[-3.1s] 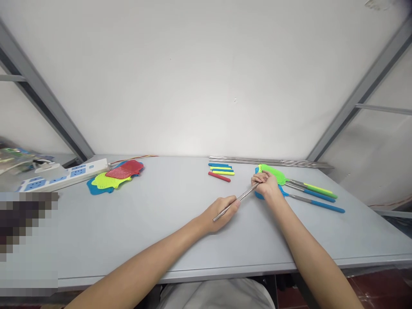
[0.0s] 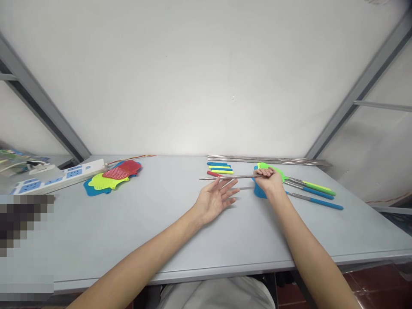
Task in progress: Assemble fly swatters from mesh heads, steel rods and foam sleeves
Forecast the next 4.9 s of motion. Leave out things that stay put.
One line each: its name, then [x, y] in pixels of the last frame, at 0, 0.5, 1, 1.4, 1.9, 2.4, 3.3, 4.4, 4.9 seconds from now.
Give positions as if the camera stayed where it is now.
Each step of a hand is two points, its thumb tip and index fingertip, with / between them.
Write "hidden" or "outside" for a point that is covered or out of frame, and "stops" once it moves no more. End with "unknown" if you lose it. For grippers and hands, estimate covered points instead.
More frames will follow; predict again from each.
telescopic steel rod: [235, 177] [231, 179] [225, 176] [223, 173] [222, 175] [214, 174] [203, 179] [204, 180] [205, 189]
left hand: [220, 177]/[232, 178] [216, 175]/[225, 174] [209, 171]/[218, 167] [205, 170]/[216, 164] [203, 167]/[217, 163] [198, 163]/[214, 164] [203, 167]/[216, 172] [179, 166]/[183, 163] unknown
right hand: [270, 162]/[265, 159] [265, 159]/[260, 157] [262, 156]/[245, 152] [264, 154]/[245, 152] [245, 160]/[231, 161] [238, 164]/[220, 167] [225, 173]/[208, 180] [223, 175]/[206, 184] [216, 188]/[207, 204]

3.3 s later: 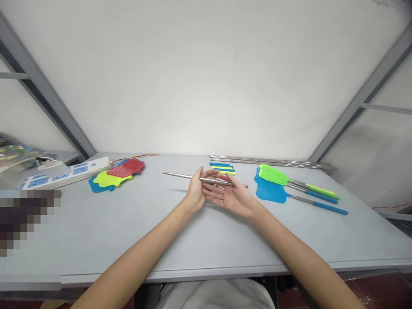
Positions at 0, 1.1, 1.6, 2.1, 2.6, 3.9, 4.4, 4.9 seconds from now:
telescopic steel rod: [205, 179] [206, 180] [207, 189] [208, 190] [207, 189] [209, 177] [209, 177] [212, 184]
left hand: [205, 167]/[218, 172] [181, 165]/[186, 163] unknown
right hand: [227, 173]/[210, 180] [225, 176]/[209, 184] [218, 188]/[209, 204] [220, 189]/[215, 202] [220, 188]/[215, 201] [247, 169]/[241, 188] [250, 169]/[241, 185] [247, 169]/[240, 184]

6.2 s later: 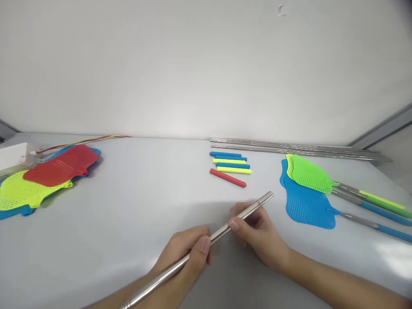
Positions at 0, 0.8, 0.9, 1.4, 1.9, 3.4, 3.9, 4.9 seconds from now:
telescopic steel rod: [205, 245] [205, 248] [208, 250] [223, 256] [223, 256] [219, 220] [237, 227] [233, 259]
right hand: [227, 224]/[242, 233] [234, 225]/[237, 237] [235, 225]/[238, 239] [241, 223]/[242, 240] [248, 202]/[241, 242] [270, 172]/[231, 187] [258, 176]/[263, 188] [250, 191]/[267, 213]

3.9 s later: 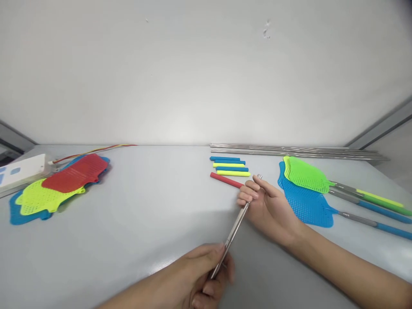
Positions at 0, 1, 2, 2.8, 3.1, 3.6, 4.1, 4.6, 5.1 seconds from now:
telescopic steel rod: [236, 227] [232, 255] [250, 210] [252, 223] [252, 224] [249, 230] [247, 237] [246, 241] [247, 236]
left hand: [224, 245]/[231, 278] [230, 262]/[221, 301] [213, 228]/[240, 273] [230, 254]/[233, 286] [232, 256]/[244, 286] [232, 265]/[227, 298] [233, 274]/outside [235, 275]/outside [234, 264]/[236, 303]
right hand: [255, 178]/[259, 189] [247, 192]/[264, 213] [268, 167]/[286, 180] [265, 165]/[284, 177] [263, 166]/[282, 180] [266, 166]/[281, 189] [260, 177]/[272, 199] [257, 183]/[269, 205] [255, 179]/[271, 197]

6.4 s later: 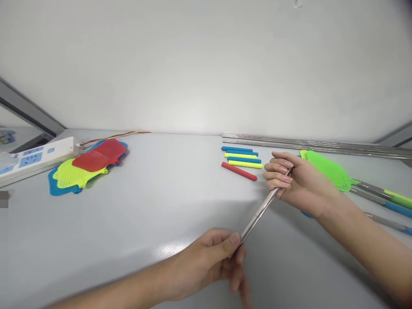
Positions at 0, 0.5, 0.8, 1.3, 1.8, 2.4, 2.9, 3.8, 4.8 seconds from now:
telescopic steel rod: [264, 207] [266, 208] [266, 219] [270, 219] [267, 227] [263, 223] [266, 215] [266, 212] [263, 215]
left hand: [238, 228]/[243, 264] [237, 237]/[238, 267] [240, 246]/[239, 276] [243, 248]/[239, 276] [245, 251]/[249, 281] [242, 245]/[255, 277] [237, 232]/[248, 263] [238, 237]/[232, 269] [233, 230]/[228, 259]
right hand: [275, 154]/[293, 168] [284, 154]/[299, 178] [289, 160]/[304, 189] [295, 163]/[309, 195] [285, 173]/[299, 202] [277, 168]/[293, 195] [281, 162]/[299, 181] [285, 163]/[298, 184] [288, 170]/[297, 196]

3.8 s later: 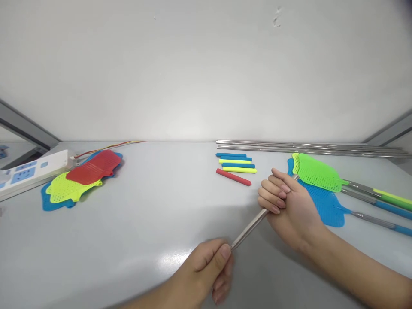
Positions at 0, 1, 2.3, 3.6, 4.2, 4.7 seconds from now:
telescopic steel rod: [257, 220] [255, 223] [255, 230] [250, 228] [251, 223] [236, 207]
left hand: [232, 246]/[226, 279] [226, 239]/[222, 269] [228, 241]/[220, 271] [227, 237]/[224, 270] [227, 235]/[225, 266] [202, 200]/[201, 226]
right hand: [274, 170]/[287, 191] [277, 177]/[287, 202] [275, 191]/[281, 219] [266, 184]/[272, 206] [268, 183]/[273, 203] [259, 185]/[252, 198]

